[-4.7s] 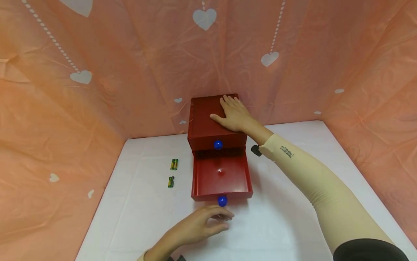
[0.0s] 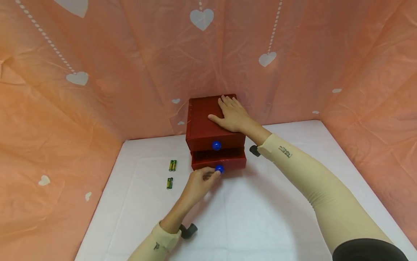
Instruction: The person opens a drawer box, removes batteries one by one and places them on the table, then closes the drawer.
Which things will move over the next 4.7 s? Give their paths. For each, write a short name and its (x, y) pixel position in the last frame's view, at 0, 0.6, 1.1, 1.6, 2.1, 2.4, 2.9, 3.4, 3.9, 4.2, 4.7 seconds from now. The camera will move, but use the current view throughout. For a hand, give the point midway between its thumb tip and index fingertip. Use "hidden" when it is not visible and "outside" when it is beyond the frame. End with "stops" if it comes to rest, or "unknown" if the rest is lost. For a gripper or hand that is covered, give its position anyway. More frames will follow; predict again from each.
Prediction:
left hand: (217, 173) (217, 168) (217, 164) (216, 162) (216, 161) (216, 163) (215, 170) (214, 172) (217, 173) stops

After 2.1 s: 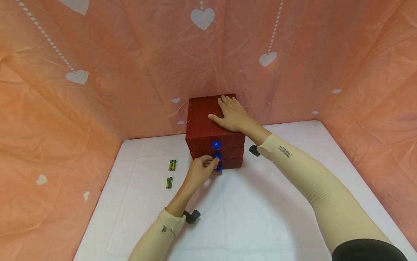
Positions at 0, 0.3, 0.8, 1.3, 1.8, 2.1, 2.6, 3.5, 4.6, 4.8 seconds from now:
red drawer with blue knob: (219, 164) (219, 164) (219, 164) (219, 164) (219, 164) (219, 164) (219, 164) (219, 166) (219, 171) (219, 173)
left hand: (216, 161) (216, 162) (214, 169) (214, 172) (217, 173) (217, 172) (218, 171) (219, 175) (219, 186) (219, 188)

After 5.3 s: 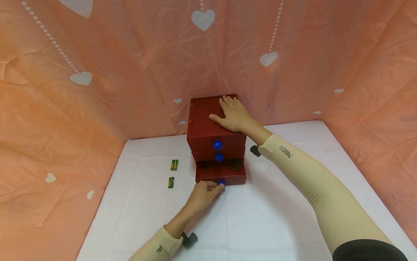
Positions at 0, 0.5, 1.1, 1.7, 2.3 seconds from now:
left hand: (220, 189) (221, 193) (221, 201) (222, 207) unknown

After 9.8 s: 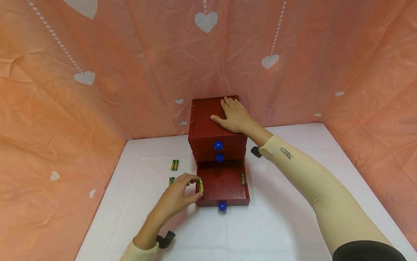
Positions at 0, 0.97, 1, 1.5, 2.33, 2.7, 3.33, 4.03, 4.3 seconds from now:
green and yellow battery: (201, 186) (184, 192) (183, 192) (173, 195) (168, 197) stops
left hand: (199, 188) (181, 194) (180, 194) (170, 197) (165, 200) (165, 201) (165, 201) (165, 198) (168, 190)

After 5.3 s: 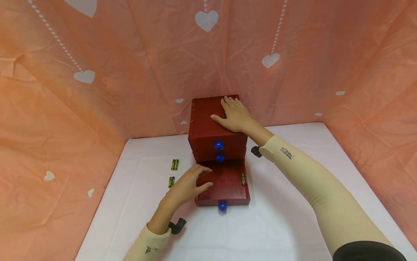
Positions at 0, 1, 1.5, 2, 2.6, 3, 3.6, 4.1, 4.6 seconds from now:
green and yellow battery: (243, 179) (243, 179) (243, 179) (243, 179) (243, 178) (243, 178) (242, 178) (237, 179) (230, 179)
left hand: (209, 179) (232, 180) (236, 180) (239, 179) (240, 178) (240, 178) (240, 179) (236, 180) (227, 180)

